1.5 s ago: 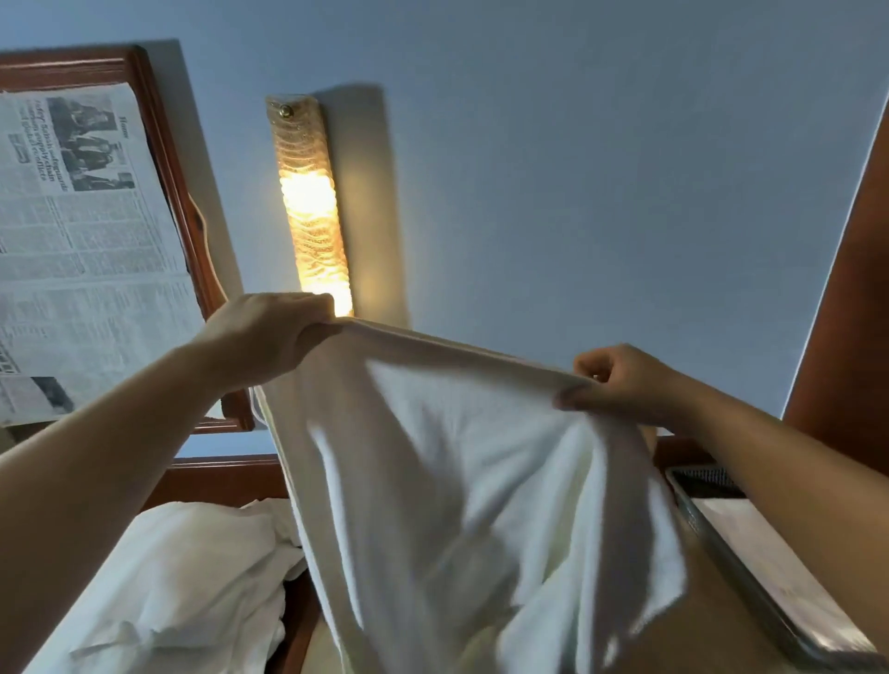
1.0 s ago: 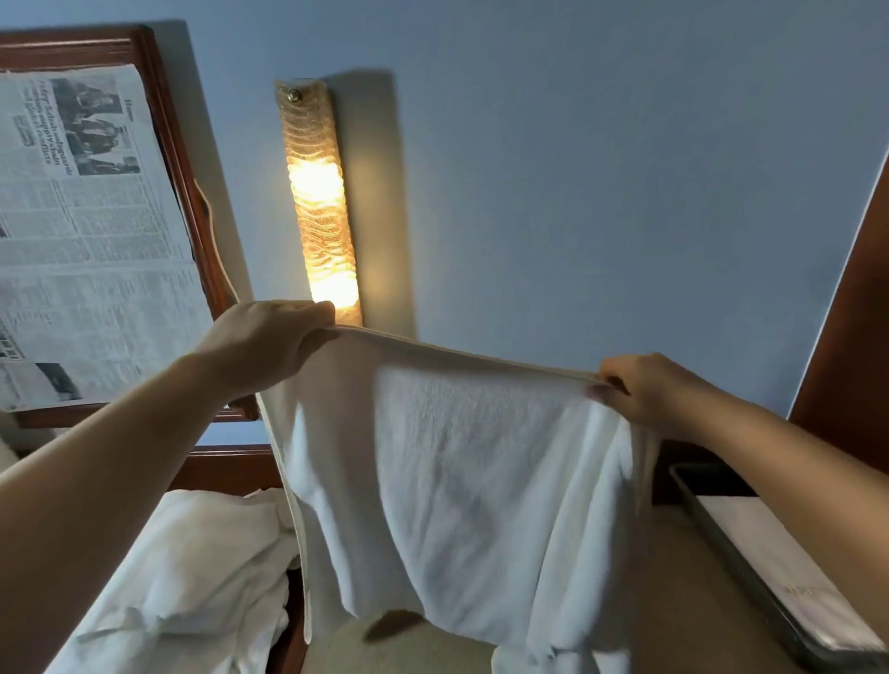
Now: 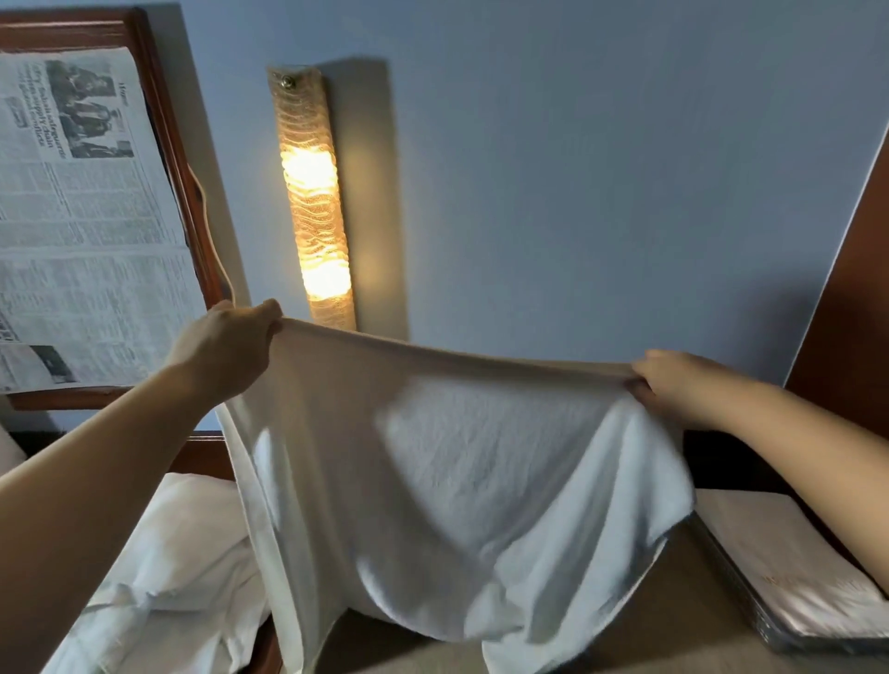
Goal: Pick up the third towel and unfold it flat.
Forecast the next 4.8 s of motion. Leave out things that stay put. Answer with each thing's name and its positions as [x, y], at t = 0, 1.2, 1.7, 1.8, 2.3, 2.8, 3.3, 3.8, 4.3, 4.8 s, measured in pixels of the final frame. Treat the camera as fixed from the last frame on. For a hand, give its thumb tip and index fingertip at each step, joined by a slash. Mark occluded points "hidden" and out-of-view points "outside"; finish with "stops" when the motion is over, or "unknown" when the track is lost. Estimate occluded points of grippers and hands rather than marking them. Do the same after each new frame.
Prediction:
white hotel towel: [444, 493] [376, 640] outside [467, 662] outside outside outside outside outside outside
left hand: [267, 319]/[265, 321] [179, 365]/[152, 374] [168, 387]/[136, 401] unknown
right hand: [623, 383]/[641, 399] [639, 482]/[655, 497] [704, 612]/[752, 568] [731, 592]/[790, 555] [745, 516]/[816, 502] [747, 520]/[745, 489] [762, 527]/[738, 532] [782, 561]/[730, 553] [714, 659]/[785, 673] [653, 667]/[699, 668]

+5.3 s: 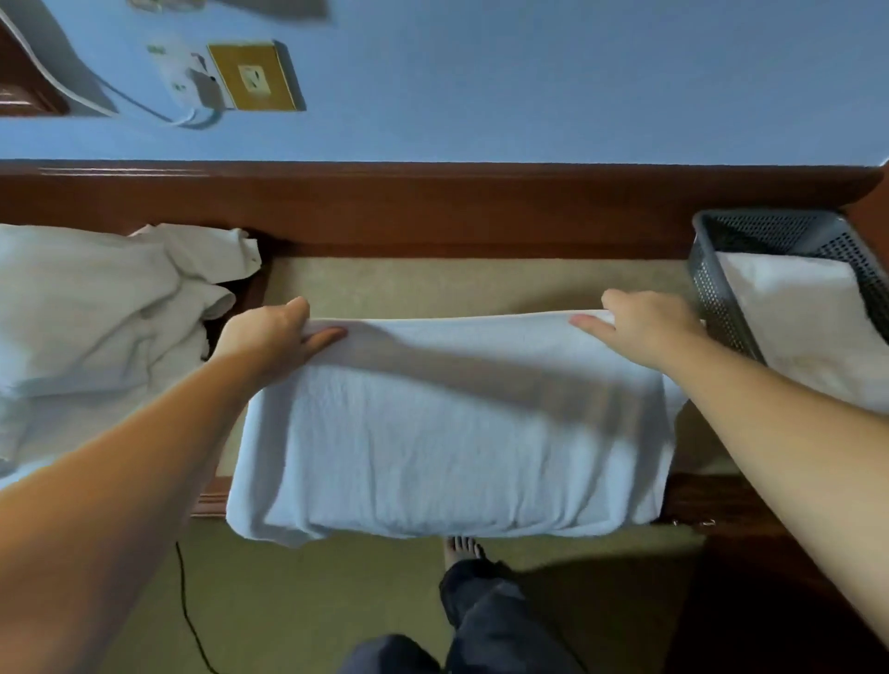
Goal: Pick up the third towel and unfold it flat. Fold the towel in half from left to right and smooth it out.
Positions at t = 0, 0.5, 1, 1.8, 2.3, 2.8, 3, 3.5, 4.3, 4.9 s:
white hotel towel: [456, 438] [454, 390] [462, 365] [449, 363] [446, 365] [447, 364] [439, 365] [412, 366] [376, 373] [397, 352]
left hand: [343, 332]/[294, 326] [374, 265]/[337, 269] [382, 255]/[353, 256] [338, 265]/[327, 269] [315, 261]/[301, 262] [294, 267]/[284, 273] [286, 274]/[279, 286] [259, 350]/[252, 365] [262, 425]/[243, 443] [258, 425]/[247, 434]
right hand: [573, 317]/[616, 322] [532, 265]/[576, 274] [527, 251]/[568, 265] [551, 273]/[564, 275] [529, 280]/[545, 251] [363, 320]/[369, 279] [361, 320]/[368, 278] [328, 337]/[295, 319] [292, 370]/[244, 383] [295, 297]/[286, 295]

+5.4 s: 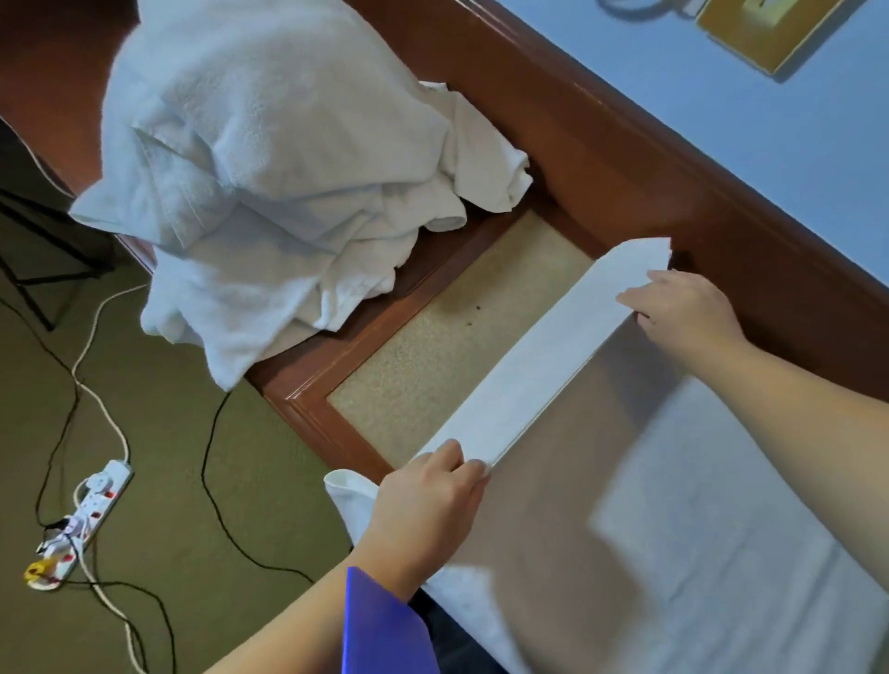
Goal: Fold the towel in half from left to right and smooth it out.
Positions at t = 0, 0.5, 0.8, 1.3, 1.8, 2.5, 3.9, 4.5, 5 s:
white hotel towel: [639, 507] [703, 575] [728, 578] [695, 567] [680, 568] [694, 586] [689, 586] [696, 585] [709, 615]
left hand: [477, 475]/[466, 483] [646, 606]/[602, 584] [655, 496]/[701, 491] [675, 458]/[682, 463] [723, 397]/[714, 397] [774, 412]/[781, 417] [773, 446]/[792, 465] [775, 447]/[815, 469] outside
right hand: [654, 317]/[631, 302] [751, 441]/[760, 412] [668, 517]/[683, 521] [596, 576]/[597, 577] outside outside outside outside outside

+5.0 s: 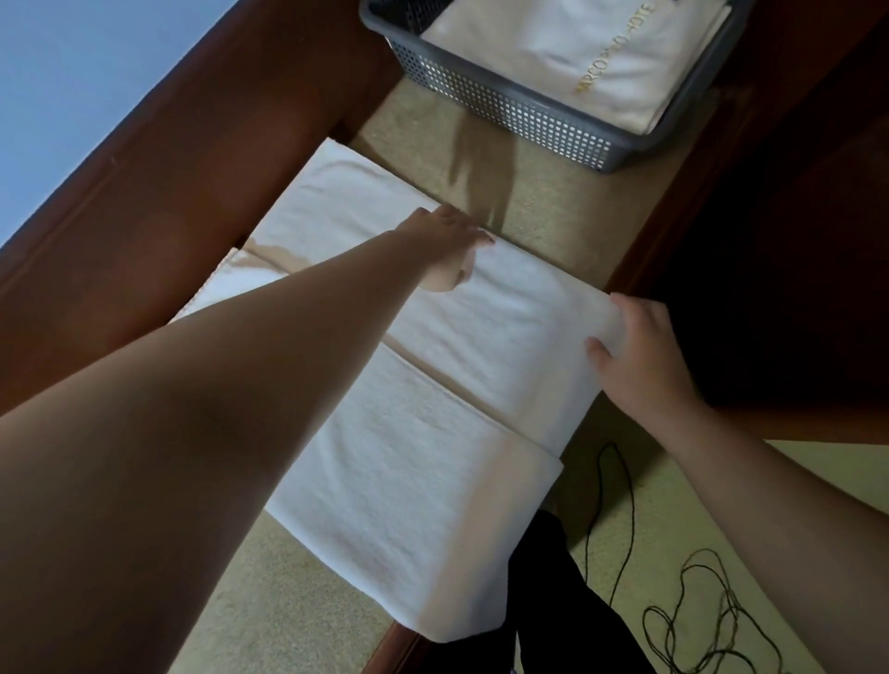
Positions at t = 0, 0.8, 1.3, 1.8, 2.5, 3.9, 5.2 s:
white hotel towel: [417, 368] [410, 376] [410, 371] [412, 367] [412, 369] [356, 448] [331, 448]
left hand: [463, 270]/[488, 240] [372, 360]/[376, 366] [336, 324]/[358, 319] [298, 287]/[314, 282] [444, 270]/[444, 230] [181, 374]/[197, 338] [236, 404]/[236, 420]
right hand: [586, 338]/[614, 298] [505, 443]/[514, 438] [525, 444]/[541, 447] [554, 440]/[562, 452] [576, 343]/[606, 324] [425, 590]/[408, 555] [432, 496]/[404, 442]

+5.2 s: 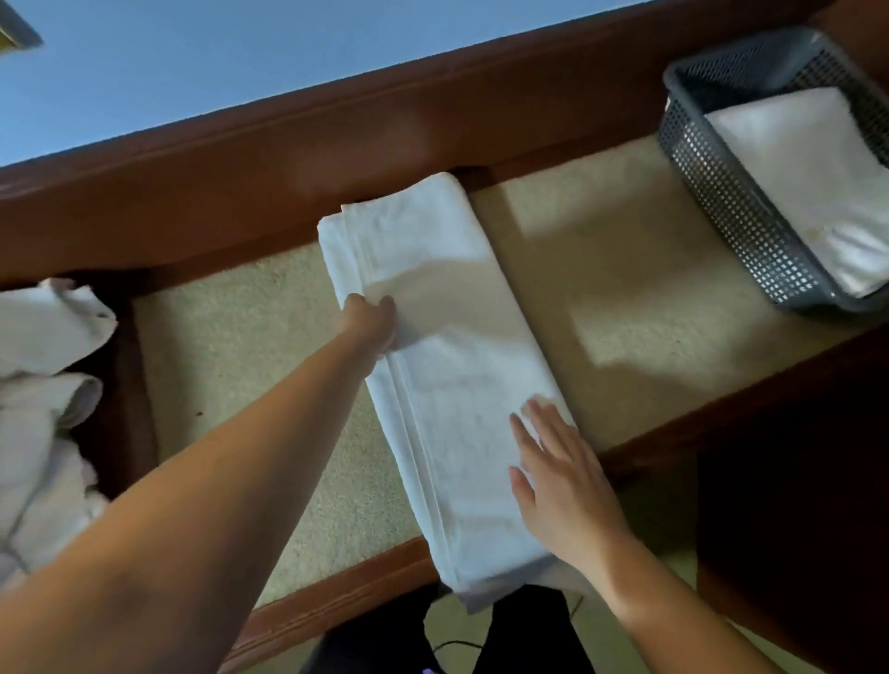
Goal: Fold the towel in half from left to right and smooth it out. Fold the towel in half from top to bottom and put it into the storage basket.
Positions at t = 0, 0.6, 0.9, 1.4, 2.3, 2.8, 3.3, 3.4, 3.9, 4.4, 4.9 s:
white hotel towel: [444, 375] [462, 380] [463, 378] [463, 380] [480, 407] [520, 459] [472, 336] [455, 305] [424, 286] [427, 283] [431, 284]
left hand: [390, 295]/[373, 308] [421, 386]/[400, 393] [421, 386]/[403, 393] [459, 410]/[410, 421] [496, 561]/[479, 581] [462, 555]/[490, 532] [422, 431]/[423, 365] [399, 367]/[397, 323] [350, 231]/[359, 265] [329, 203]/[333, 231] [397, 226]/[369, 197]
right hand: [512, 462]/[513, 408] [469, 331]/[472, 287] [419, 262]/[440, 212] [436, 357]/[437, 308] [592, 524]/[609, 529] [629, 450]/[606, 454] [566, 327]/[544, 297] [540, 275]/[526, 266] [464, 204]/[466, 227] [463, 183]/[473, 208] [413, 221]/[411, 181]

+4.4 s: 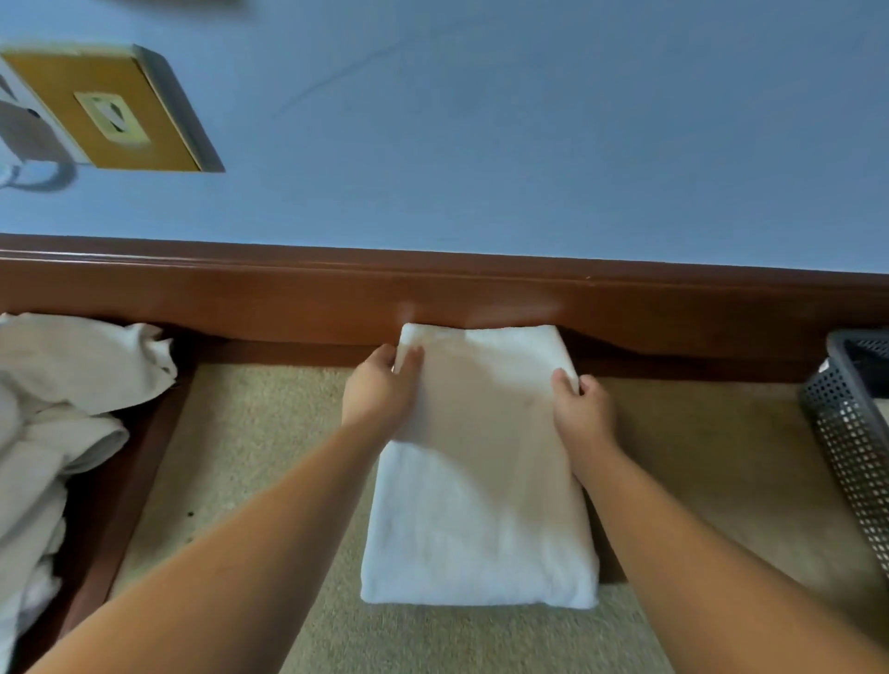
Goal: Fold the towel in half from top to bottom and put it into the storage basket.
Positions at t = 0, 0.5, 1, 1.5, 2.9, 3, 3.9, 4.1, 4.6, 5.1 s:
white hotel towel: [482, 466] [485, 466] [482, 462] [485, 465] [491, 555] [495, 554] outside outside outside outside
left hand: [414, 348]/[406, 373] [473, 392]/[456, 350] [470, 501]/[454, 445] [423, 622]/[425, 534] [436, 513]/[413, 510] [437, 518]/[410, 504] outside outside outside outside
right hand: [559, 372]/[561, 399] [491, 390]/[504, 347] [487, 491]/[493, 435] [545, 614]/[539, 532] [563, 496]/[581, 511] [572, 506]/[585, 526] outside outside outside outside

